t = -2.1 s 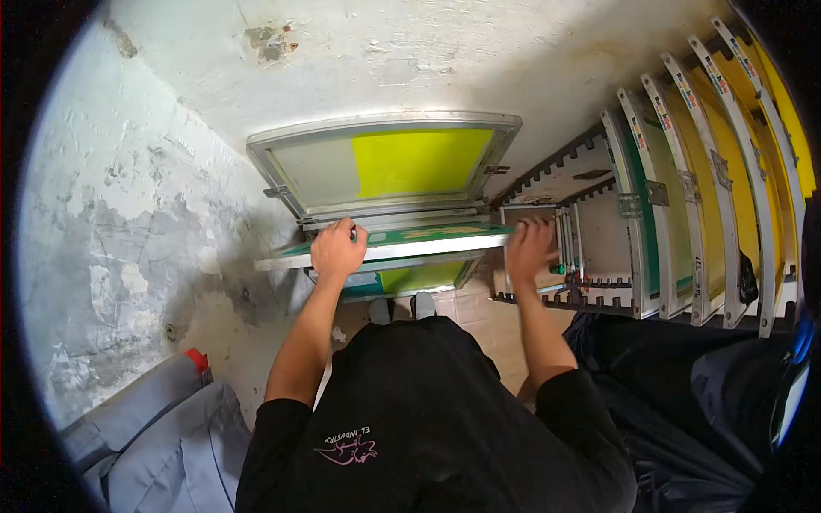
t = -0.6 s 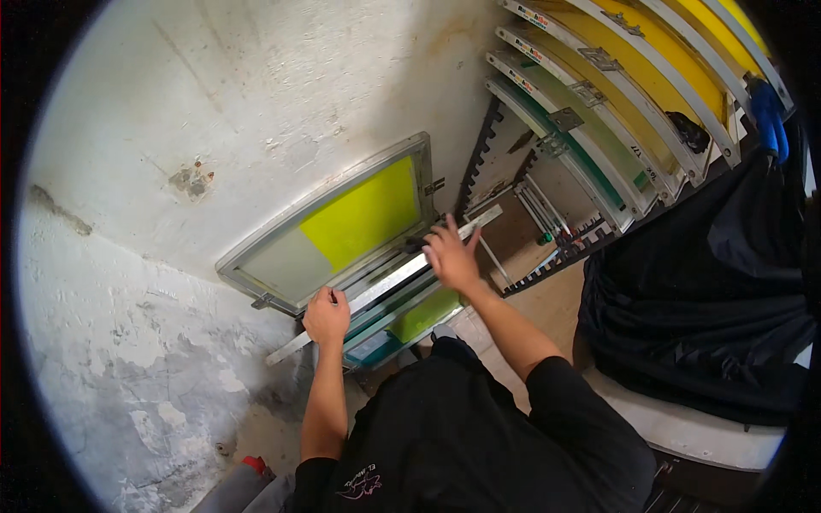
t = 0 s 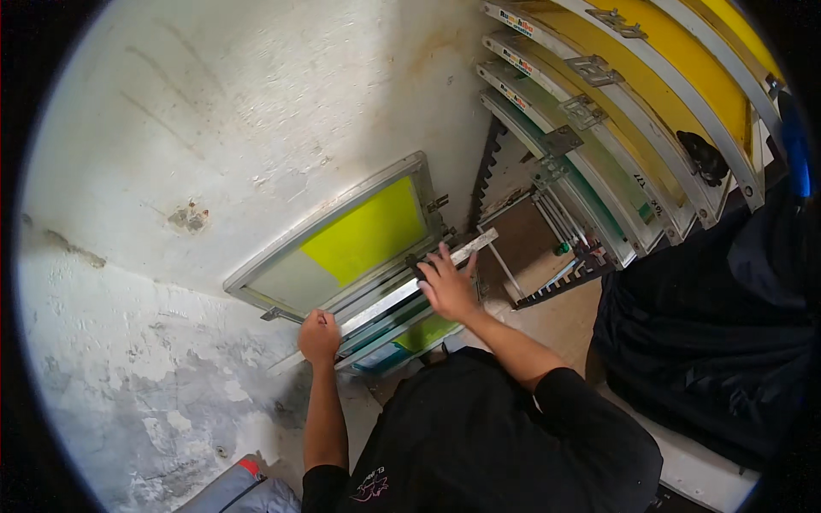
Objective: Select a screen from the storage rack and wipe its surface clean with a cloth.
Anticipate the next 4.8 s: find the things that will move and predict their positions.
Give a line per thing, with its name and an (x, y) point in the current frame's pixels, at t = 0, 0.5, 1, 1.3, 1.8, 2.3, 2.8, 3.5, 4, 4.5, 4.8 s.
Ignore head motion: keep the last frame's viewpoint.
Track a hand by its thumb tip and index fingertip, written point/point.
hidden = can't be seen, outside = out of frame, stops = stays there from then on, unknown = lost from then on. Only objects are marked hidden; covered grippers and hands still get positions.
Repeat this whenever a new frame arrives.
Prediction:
small black cloth: (425, 269) (431, 271) (398, 297) (427, 279) (293, 338) (283, 340) (339, 316) (318, 322) (303, 347) (309, 343) (362, 304)
left hand: (326, 313)/(325, 319) (323, 314)/(322, 320) (350, 303)/(336, 288) (432, 289)/(419, 267) (305, 356)/(296, 336) (334, 339)/(329, 309) (325, 344)/(325, 321) (316, 308)/(314, 308) (316, 350)/(300, 341) (331, 342)/(310, 327) (413, 294)/(381, 263)
right hand: (425, 283)/(429, 264) (428, 286)/(428, 260) (410, 305)/(388, 278) (431, 285)/(413, 243) (439, 276)/(424, 247) stops

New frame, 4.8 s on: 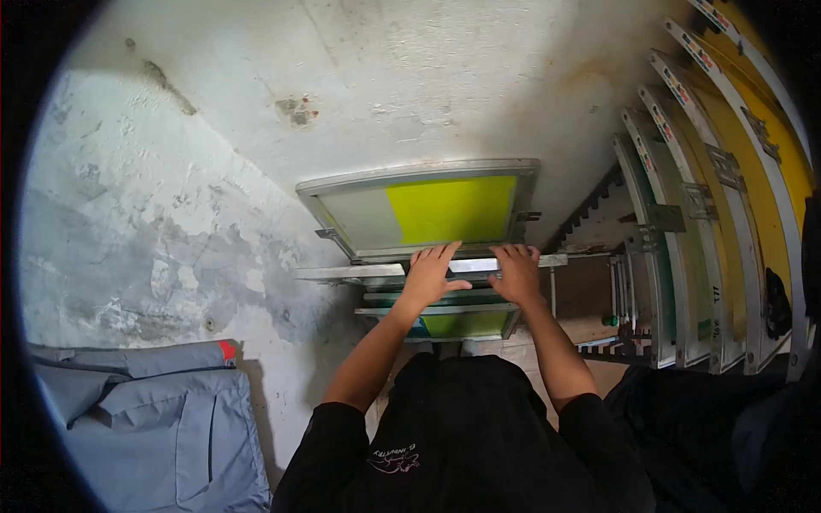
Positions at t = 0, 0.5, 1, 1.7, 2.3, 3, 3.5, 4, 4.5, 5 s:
aluminium screen frame with green mesh: (436, 269) (435, 270) (436, 267) (445, 273) (433, 269) (437, 265) (429, 267) (452, 266) (452, 265) (438, 278)
small black cloth: (416, 267) (427, 275) (467, 263) (529, 264) (456, 264) (418, 268) (467, 262) (555, 258) (541, 254) (505, 272)
left hand: (465, 284)/(453, 240) (412, 230)/(400, 214) (365, 242)/(353, 233) (367, 250)/(361, 250) (371, 246)/(366, 247) (376, 247)/(372, 249) (375, 249)/(371, 250) (366, 246)/(362, 249) (362, 242)/(356, 246) (361, 256)/(355, 262)
right hand: (492, 277)/(494, 249) (426, 286)/(422, 250) (469, 273)/(474, 253) (531, 271)/(534, 255) (460, 277)/(461, 254) (435, 278)/(431, 256) (469, 277)/(468, 255) (548, 268)/(551, 246) (540, 263)/(540, 242) (505, 278)/(503, 257)

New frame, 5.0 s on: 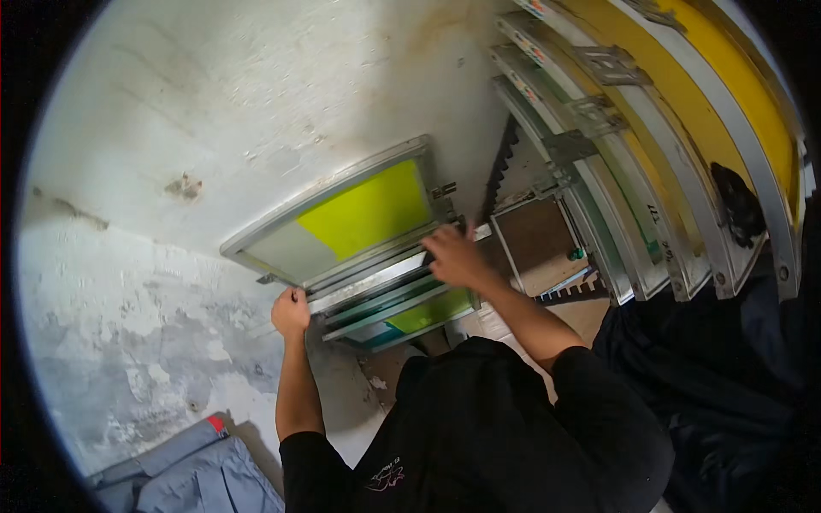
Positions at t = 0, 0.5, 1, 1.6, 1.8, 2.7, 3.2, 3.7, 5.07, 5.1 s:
small black cloth: (434, 256) (454, 251) (455, 250) (458, 251) (457, 251) (464, 235) (469, 231) (473, 236) (476, 245) (477, 242)
left hand: (298, 291)/(297, 298) (303, 294)/(302, 300) (303, 295)/(301, 300) (304, 295)/(303, 301) (304, 295)/(303, 300) (308, 284)/(307, 289) (310, 283)/(309, 287) (311, 289)/(311, 292) stops
right hand: (436, 262)/(427, 243) (457, 258)/(447, 244) (455, 257)/(446, 243) (458, 259)/(447, 243) (459, 257)/(448, 243) (466, 243)/(453, 228) (471, 241)/(457, 227) (476, 246)/(459, 234) (472, 258)/(461, 235) (476, 256)/(465, 233)

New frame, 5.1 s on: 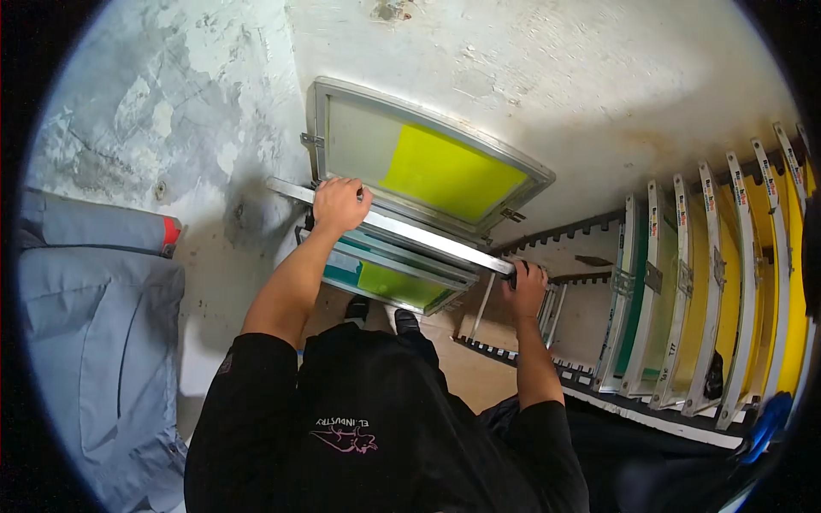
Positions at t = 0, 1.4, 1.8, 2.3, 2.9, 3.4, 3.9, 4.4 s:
aluminium screen frame with green mesh: (410, 235) (403, 217) (400, 217) (402, 217) (399, 223) (396, 222) (399, 219) (416, 224)
small black cloth: (516, 273) (473, 232) (484, 237) (483, 234) (482, 236) (483, 237) (485, 229) (472, 230)
left hand: (364, 190)/(356, 193) (380, 173)/(371, 177) (380, 175)/(372, 179) (412, 192)/(409, 187) outside outside outside (452, 263)/(433, 277)
right hand: (503, 281)/(515, 259) (464, 243)/(478, 214) (475, 247)/(483, 223) (474, 243)/(485, 225) (475, 246)/(485, 228) (476, 246)/(486, 227) (477, 239)/(486, 221) (464, 241)/(474, 219)

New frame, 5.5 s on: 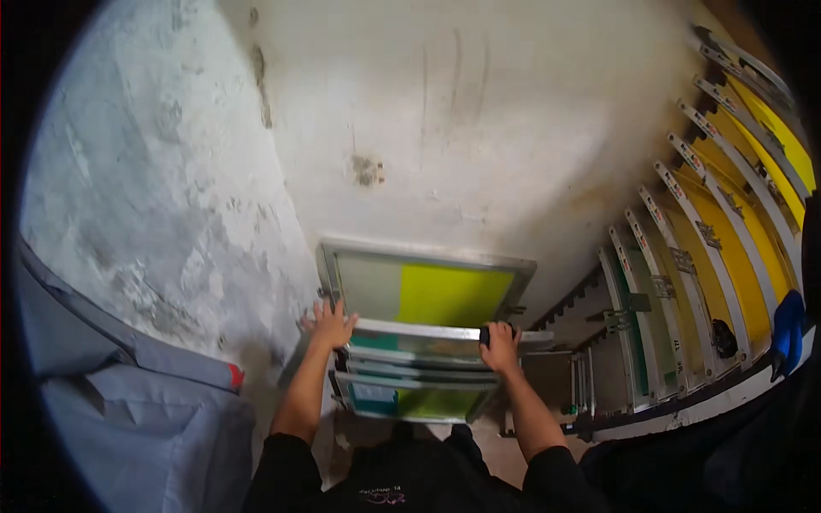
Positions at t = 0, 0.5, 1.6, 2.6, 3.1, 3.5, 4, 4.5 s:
aluminium screen frame with green mesh: (418, 344) (417, 341) (433, 343) (435, 352) (432, 351) (425, 346) stops
small black cloth: (489, 336) (494, 335) (526, 338) (523, 344) (536, 345) (503, 337) (501, 333) (505, 330)
left hand: (360, 316)/(346, 300) (360, 318)/(348, 310) (352, 311)/(341, 306) (405, 315)/(399, 321) (413, 322)/(408, 320) (517, 386)/(520, 376) outside outside
right hand: (482, 346)/(487, 326) (488, 347)/(496, 327) (521, 349)/(532, 330) (518, 357)/(525, 336) (514, 358)/(524, 339) (487, 346)/(494, 334) (490, 349)/(496, 326) (493, 343)/(500, 326)

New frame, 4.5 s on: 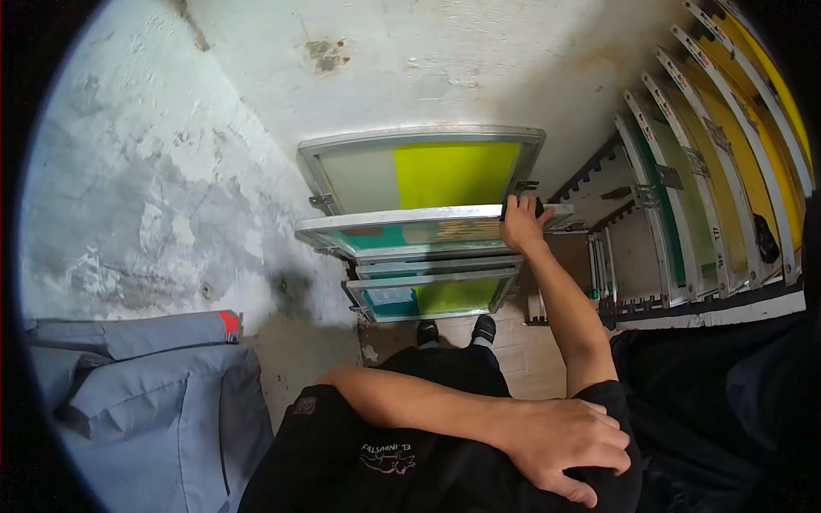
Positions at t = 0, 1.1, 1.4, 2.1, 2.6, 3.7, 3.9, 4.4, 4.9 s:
small black cloth: (520, 208) (391, 207) (505, 200) (354, 218) (409, 202) (383, 208) (348, 215) (387, 204) (549, 198)
left hand: (576, 503)/(597, 468) (579, 455)/(607, 405) (612, 471)/(629, 436) (556, 429)/(550, 389) (577, 437)/(586, 401) (590, 404)/(589, 360) (554, 399)/(555, 345) (600, 410)/(617, 353) (670, 429)/(690, 393)
right hand: (508, 224)/(513, 204) (383, 223)/(378, 201) (491, 214)/(495, 192) (339, 240)/(333, 215) (398, 217)/(395, 198) (365, 234)/(356, 206) (329, 241)/(316, 210) (372, 227)/(366, 200) (537, 211)/(541, 189)

